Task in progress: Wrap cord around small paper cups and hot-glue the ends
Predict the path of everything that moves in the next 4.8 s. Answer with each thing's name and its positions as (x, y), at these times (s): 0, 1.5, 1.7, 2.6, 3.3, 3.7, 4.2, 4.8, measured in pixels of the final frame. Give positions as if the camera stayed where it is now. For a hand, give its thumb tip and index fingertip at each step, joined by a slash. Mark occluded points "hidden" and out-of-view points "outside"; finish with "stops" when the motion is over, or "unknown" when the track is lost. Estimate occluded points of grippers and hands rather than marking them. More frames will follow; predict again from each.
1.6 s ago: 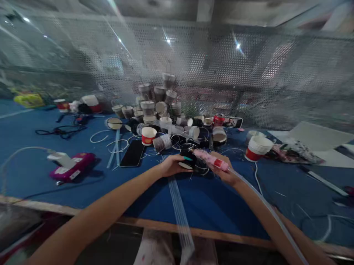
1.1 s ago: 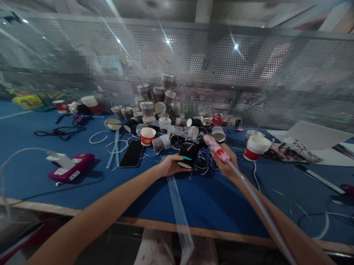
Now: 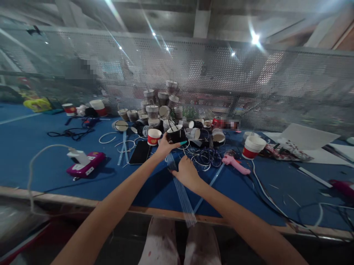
black cord-wrapped cup with handle: (176, 138) (190, 154) stops
sheer striped ribbon strip: (182, 190) (206, 159) (205, 160) (214, 156) stops
left hand: (183, 144)/(176, 132) (183, 167)/(182, 145) (187, 170)/(191, 155) (189, 169)/(188, 147) (190, 163)/(191, 150) (190, 160)/(192, 150) (190, 159)/(192, 150) (188, 155)/(192, 151)
right hand: (171, 171)/(180, 162) (203, 161)/(208, 168) (203, 164)/(210, 170) (199, 155)/(203, 159) (197, 158)/(201, 158) (197, 158)/(201, 159) stops

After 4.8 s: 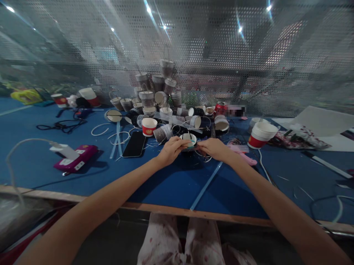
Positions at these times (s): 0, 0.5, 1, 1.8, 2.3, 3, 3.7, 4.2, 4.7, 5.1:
black cord-wrapped cup with handle: (189, 144) (189, 144) (189, 143) (190, 145) (189, 138) (188, 138) (184, 139) (183, 140) (183, 140) (182, 137)
sheer striped ribbon strip: (215, 148) (215, 147) hidden hidden (220, 141) (192, 142) (190, 133) (187, 132) (186, 133) (185, 129)
left hand: (185, 146)/(190, 141) (187, 148)/(190, 141) (187, 150)/(191, 141) (184, 160)/(190, 140) (171, 150)/(166, 132) (177, 138)/(179, 124) (180, 128)/(183, 127) (169, 122)/(184, 127) (175, 128)/(181, 126) (186, 138)/(185, 132)
right hand: (198, 147)/(201, 153) (198, 146)/(198, 151) (196, 143)/(200, 149) (192, 156)/(191, 131) (190, 149)/(190, 124) (185, 146)/(191, 126) (191, 139)/(195, 132) (192, 136)/(197, 140) (191, 137)/(197, 141) (192, 132)/(197, 138)

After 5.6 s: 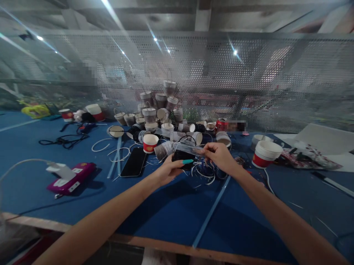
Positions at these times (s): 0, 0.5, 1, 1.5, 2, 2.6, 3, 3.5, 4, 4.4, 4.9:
sheer striped ribbon strip: (190, 149) (191, 151) (190, 151) (189, 151) (188, 147) (189, 147) (188, 147) (188, 149) (187, 152) (187, 155) (188, 152)
left hand: (186, 162)/(185, 155) (187, 167)/(191, 156) (187, 169)/(191, 155) (182, 168)/(189, 156) (185, 161)/(182, 151) (185, 160)/(180, 149) (186, 160)/(183, 152) (182, 162)/(187, 157) (183, 165)/(188, 157) (187, 172)/(193, 159) (183, 167)/(191, 157)
right hand: (198, 150)/(203, 156) (195, 153)/(204, 159) (198, 152)/(205, 159) (198, 151)/(203, 157) (199, 153)/(205, 159) (202, 151)/(209, 159) (199, 153)/(206, 161) (198, 152)/(204, 161) (195, 153)/(202, 160) (193, 158)/(200, 163) (196, 149)/(201, 160)

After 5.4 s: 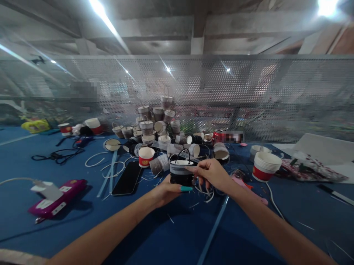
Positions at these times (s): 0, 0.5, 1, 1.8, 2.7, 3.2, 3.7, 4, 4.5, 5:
black cord-wrapped cup with handle: (182, 175) (181, 176) (181, 175) (178, 173) (178, 177) (177, 179) (177, 184) (177, 186) (192, 172) (190, 178)
sheer striped ribbon strip: (183, 169) (182, 170) (181, 167) (181, 163) (180, 166) (180, 167) (178, 173) (179, 174) (188, 171) (186, 177)
left hand: (184, 191)/(191, 173) (180, 187)/(188, 173) (184, 185)/(189, 171) (176, 181)/(185, 166) (170, 183)/(188, 175) (169, 183)/(189, 180) (171, 182)/(188, 187) (171, 178)/(189, 190) (179, 174)/(178, 158) (185, 189)/(187, 180)
right hand: (189, 168)/(195, 177) (189, 169)/(197, 178) (190, 167)/(196, 177) (194, 161)/(200, 170) (193, 162)/(196, 173) (190, 165)/(194, 178) (186, 173)/(193, 178) (188, 177)/(179, 169) (192, 169)/(188, 161) (186, 180)/(184, 164)

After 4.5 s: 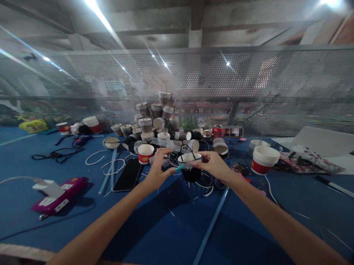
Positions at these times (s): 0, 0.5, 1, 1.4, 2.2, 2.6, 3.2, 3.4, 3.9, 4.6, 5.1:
black cord-wrapped cup with handle: (191, 167) (190, 173) (189, 177) (189, 181) (189, 173) (189, 165) (189, 161) (192, 157) (191, 164) (189, 172) (190, 173)
sheer striped ribbon strip: (187, 166) (186, 172) (186, 176) (185, 180) (189, 170) (190, 157) (190, 150) (194, 147) (192, 163) (184, 169) (184, 171)
left hand: (178, 169)/(177, 154) (185, 183)/(187, 175) (188, 186)/(181, 188) (187, 201)/(190, 183) (174, 167)/(175, 164) (156, 152)/(150, 139) (166, 154)/(165, 143) (167, 155)/(168, 145) (186, 179)/(184, 165) (184, 177)/(180, 175) (185, 179)/(180, 178)
right hand: (191, 164)/(187, 156) (186, 175)/(183, 160) (182, 180)/(181, 162) (183, 181)/(181, 163) (186, 177)/(184, 153) (193, 175)/(192, 147) (196, 168)/(199, 146) (198, 166)/(201, 145) (193, 166)/(193, 143) (200, 153)/(195, 146) (243, 188)/(249, 180)

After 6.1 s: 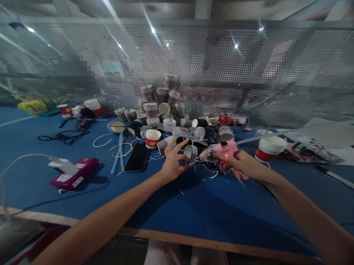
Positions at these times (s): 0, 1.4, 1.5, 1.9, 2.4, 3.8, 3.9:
pink hot glue gun: (223, 153) (219, 153) (219, 154) (221, 153) hidden (254, 166) (254, 166)
sheer striped ribbon strip: (181, 132) (181, 132) (181, 132) (181, 132) (181, 132) (206, 102) (208, 108)

